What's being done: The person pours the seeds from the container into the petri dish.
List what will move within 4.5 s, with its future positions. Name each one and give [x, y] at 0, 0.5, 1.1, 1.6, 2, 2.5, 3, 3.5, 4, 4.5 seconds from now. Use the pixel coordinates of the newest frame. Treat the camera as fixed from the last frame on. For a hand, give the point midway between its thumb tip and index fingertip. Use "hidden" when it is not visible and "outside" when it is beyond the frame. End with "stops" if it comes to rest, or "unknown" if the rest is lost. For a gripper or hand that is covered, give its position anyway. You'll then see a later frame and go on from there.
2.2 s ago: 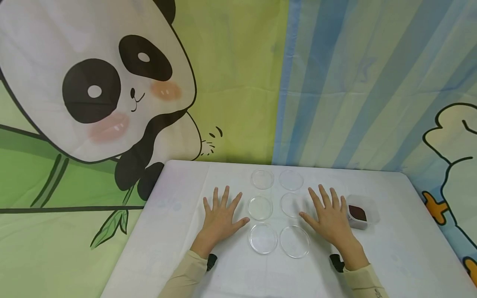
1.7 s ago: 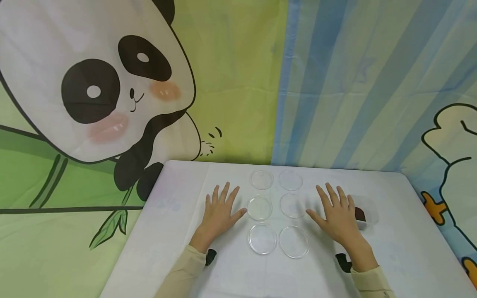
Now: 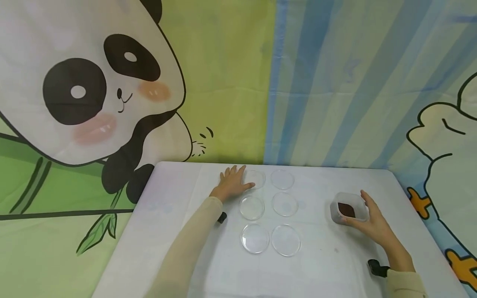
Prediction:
clear plastic seed container: [349, 209] [349, 208] [346, 208] [329, 195] [312, 184] [289, 173] [279, 168] [273, 168] [270, 169] [267, 168]
right hand: [353, 205] [353, 206] [350, 205] [332, 194] [313, 183] [290, 172] [281, 166] [275, 166] [270, 166] [267, 165]

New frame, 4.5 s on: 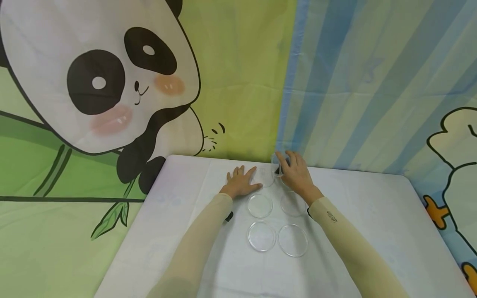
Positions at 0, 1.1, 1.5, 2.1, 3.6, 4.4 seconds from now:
clear plastic seed container: [279, 167] [277, 167] [277, 166] [277, 166] [299, 166] [338, 181]
right hand: [278, 164] [275, 163] [275, 161] [275, 161] [301, 163] [342, 176]

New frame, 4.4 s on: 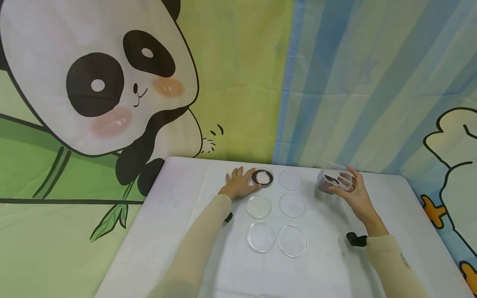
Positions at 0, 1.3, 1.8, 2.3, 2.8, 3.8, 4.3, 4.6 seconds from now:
clear plastic seed container: [335, 181] [356, 198] stops
right hand: [340, 177] [362, 195] [369, 187] [345, 177] [310, 172] [296, 180] [294, 182] [292, 181]

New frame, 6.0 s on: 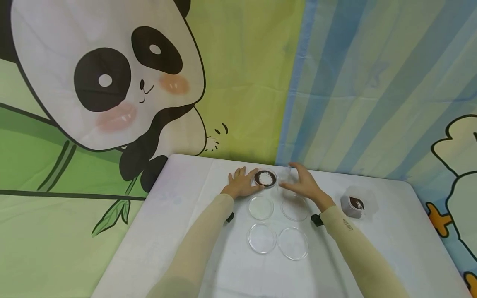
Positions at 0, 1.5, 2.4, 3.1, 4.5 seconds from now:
clear petri dish lid: [285, 176] [266, 173] [263, 176] stops
right hand: [283, 174] [263, 171] [259, 174] [259, 175] [290, 179]

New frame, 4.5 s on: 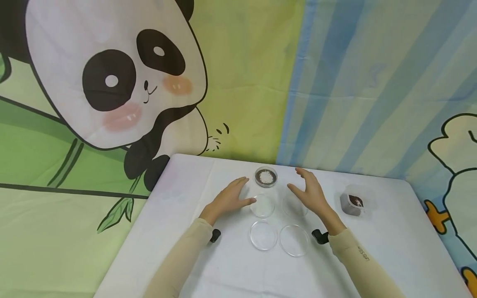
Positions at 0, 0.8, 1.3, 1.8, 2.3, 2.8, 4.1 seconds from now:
clear plastic seed container: [358, 201] [358, 201] [358, 201] [358, 201] [358, 201] [358, 200] [315, 193]
left hand: [250, 190] [250, 202] [251, 203] stops
right hand: [291, 177] [306, 191] [334, 190] [360, 197] [364, 201] [364, 202] [318, 194]

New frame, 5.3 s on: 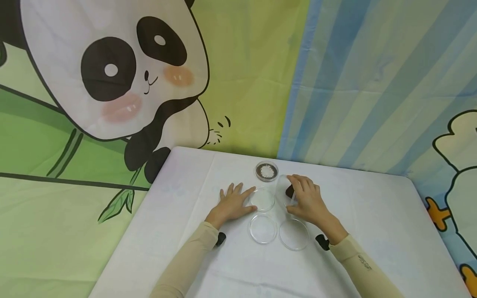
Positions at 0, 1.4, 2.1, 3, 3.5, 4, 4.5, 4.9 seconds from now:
clear plastic seed container: [287, 192] [278, 190] [277, 189] [276, 189] [276, 189] [277, 189] [282, 189] [294, 186]
right hand: [287, 193] [275, 192] [275, 192] [274, 192] [274, 193] [275, 192] [282, 190] [296, 187]

